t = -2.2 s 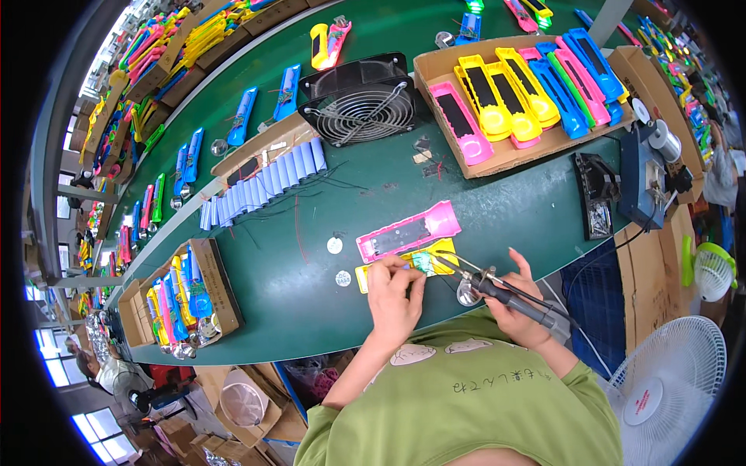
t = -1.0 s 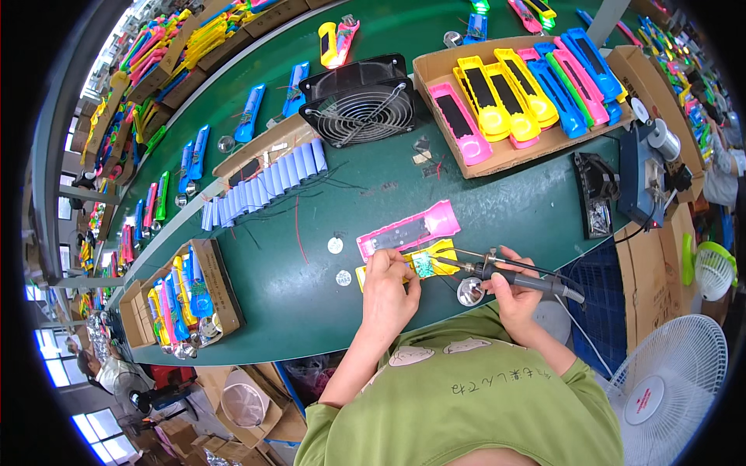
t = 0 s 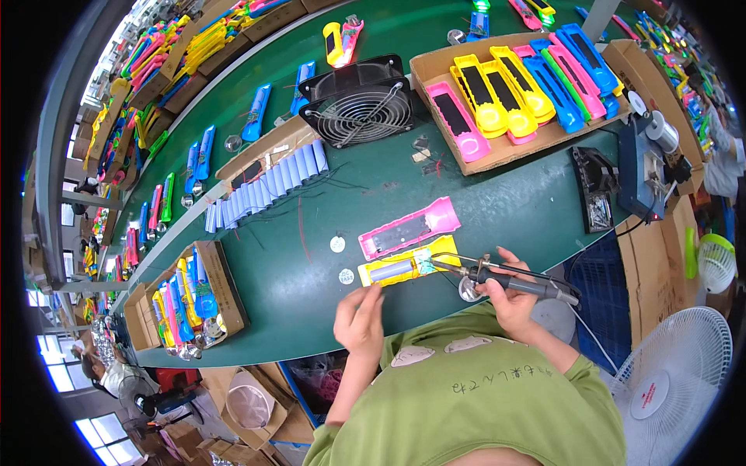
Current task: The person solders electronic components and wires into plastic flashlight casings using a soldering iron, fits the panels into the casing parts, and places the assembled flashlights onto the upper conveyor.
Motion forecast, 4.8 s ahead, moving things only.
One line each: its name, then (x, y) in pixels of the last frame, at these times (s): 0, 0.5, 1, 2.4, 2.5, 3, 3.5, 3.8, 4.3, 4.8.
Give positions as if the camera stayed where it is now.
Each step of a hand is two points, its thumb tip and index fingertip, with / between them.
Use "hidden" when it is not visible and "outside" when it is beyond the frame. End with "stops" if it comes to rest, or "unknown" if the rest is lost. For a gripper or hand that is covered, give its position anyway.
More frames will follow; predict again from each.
soldering iron: (513, 283) (516, 287) (512, 287) (570, 181) (582, 141) (619, 109) (627, 98) (593, 92) (602, 112) (450, 218)
pink flashlight cover with solar panel: (409, 230) (409, 230) (409, 230) (403, 232) (401, 254) (231, 77) (243, 82) (259, 84) stops
yellow flashlight casing with battery and circuit board: (409, 263) (412, 265) (411, 265) (411, 263) (418, 262) (259, 79) (263, 66) (271, 84) stops
blue flashlight casing with battery and circuit board: (256, 113) (256, 113) (256, 113) (256, 113) (256, 113) (256, 113) (256, 113) (233, 78) (173, 195) (390, 297)
pink flashlight cover with solar panel: (577, 79) (577, 79) (577, 79) (577, 79) (577, 79) (577, 79) (577, 79) (573, 73) (584, 64) (405, 206)
bunch of blue and green flashlight covers: (558, 89) (558, 89) (558, 89) (558, 89) (558, 89) (558, 89) (558, 89) (554, 85) (562, 77) (429, 219)
left hand: (374, 296)/(373, 287) (415, 288)/(424, 274) (416, 292)/(427, 278) (363, 258)/(358, 241) (377, 276)/(364, 266) (251, 125)/(229, 127) (292, 76)/(275, 84) (298, 92)/(284, 74) (242, 171)/(220, 168) (363, 294)/(360, 292)
right hand: (486, 282)/(492, 266) (489, 286)/(497, 273) (486, 286)/(491, 276) (550, 165)/(560, 150) (568, 126)/(577, 106) (607, 112)/(630, 94) (600, 107)/(633, 89) (570, 115)/(602, 80) (570, 111)/(602, 76) (451, 223)/(438, 189)

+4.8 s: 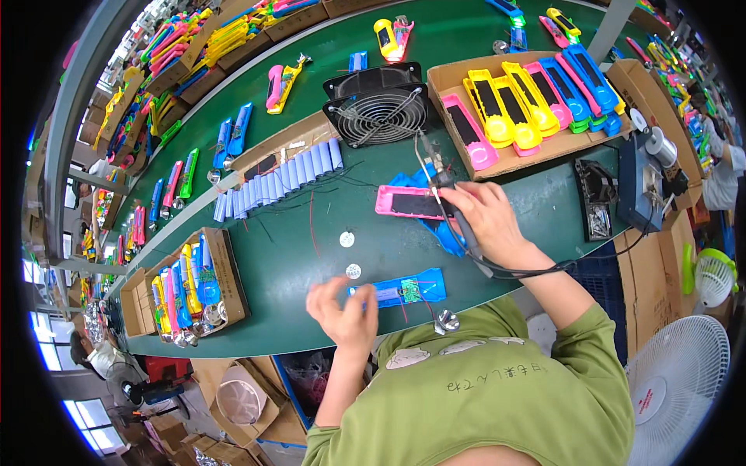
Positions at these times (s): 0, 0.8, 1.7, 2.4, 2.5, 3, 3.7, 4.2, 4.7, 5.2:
soldering iron: (458, 218) (518, 270) (489, 289) (466, 247) (467, 247) (485, 263) (491, 261) (471, 265) (504, 249) (488, 245)
pink flashlight cover with solar panel: (417, 203) (478, 264) (421, 264) (417, 265) (418, 266) (423, 263) (425, 261) (408, 265) (401, 265) (400, 266)
bunch of blue and green flashlight covers: (437, 219) (423, 175) stops
left hand: (369, 290)/(367, 286) (391, 281)/(394, 279) (380, 271)/(382, 266) (381, 271)/(386, 271) (382, 272)/(386, 270) (381, 272)/(385, 271) (388, 276)/(388, 270) (417, 283)/(422, 276) (406, 268)/(408, 268) (405, 269)/(406, 267)
right hand: (458, 223)/(448, 189) (514, 277)/(510, 269) (462, 293)/(467, 274) (447, 257)/(446, 249) (447, 257)/(446, 250) (463, 269)/(466, 254) (468, 274)/(485, 245) (459, 278)/(468, 249) (480, 263)/(485, 247) (468, 256)/(470, 244)

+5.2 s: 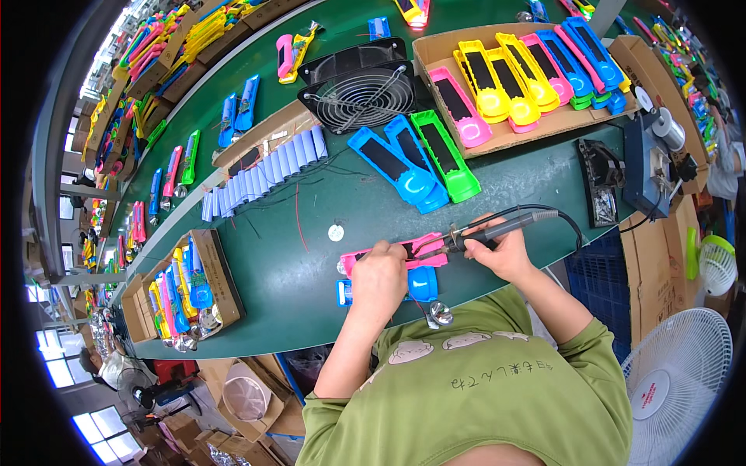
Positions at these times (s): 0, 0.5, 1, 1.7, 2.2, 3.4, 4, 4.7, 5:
soldering iron: (487, 233) (494, 239) (437, 270) (453, 259) (499, 297) (510, 281) (505, 284) (504, 289) (502, 290)
blue flashlight casing with battery and circuit board: (411, 285) (411, 285) (411, 285) (404, 271) stops
pink flashlight cover with solar panel: (394, 256) (395, 255) (394, 253) (399, 239) stops
left hand: (399, 260)/(401, 258) (399, 259)/(400, 258) (399, 262)/(399, 256) (402, 296)/(409, 286) (414, 283)/(411, 280) (406, 283)/(400, 277) (347, 315)/(353, 303) (404, 293)/(410, 282) (404, 297)/(412, 283)
right hand: (465, 246)/(467, 233) (470, 248)/(472, 237) (432, 304)/(430, 258) (448, 276)/(439, 243) (472, 299)/(480, 285) (486, 280)/(494, 267) (479, 285)/(488, 272) (477, 291)/(482, 280) (475, 292)/(479, 284)

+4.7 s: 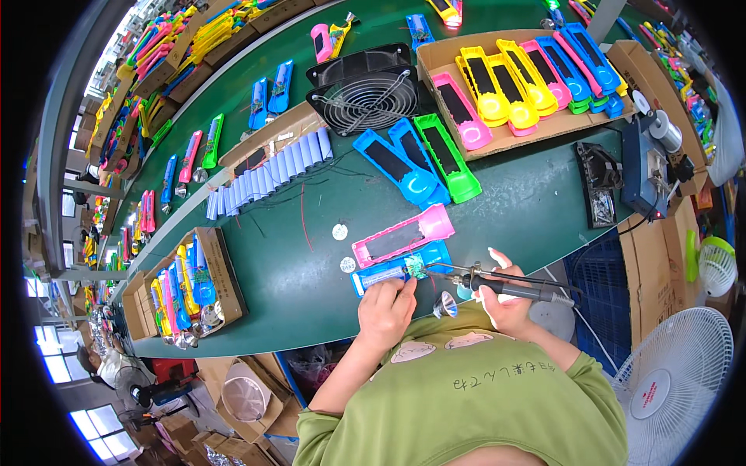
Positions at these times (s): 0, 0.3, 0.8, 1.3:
soldering iron: (504, 288) (502, 289) (508, 283) (497, 222)
left hand: (406, 293)/(412, 281) (405, 296)/(414, 282) (406, 293)/(415, 280) (393, 277)/(389, 263)
right hand: (478, 290)/(482, 279) (475, 291)/(479, 283) (483, 285)/(486, 275) (485, 224)/(491, 206)

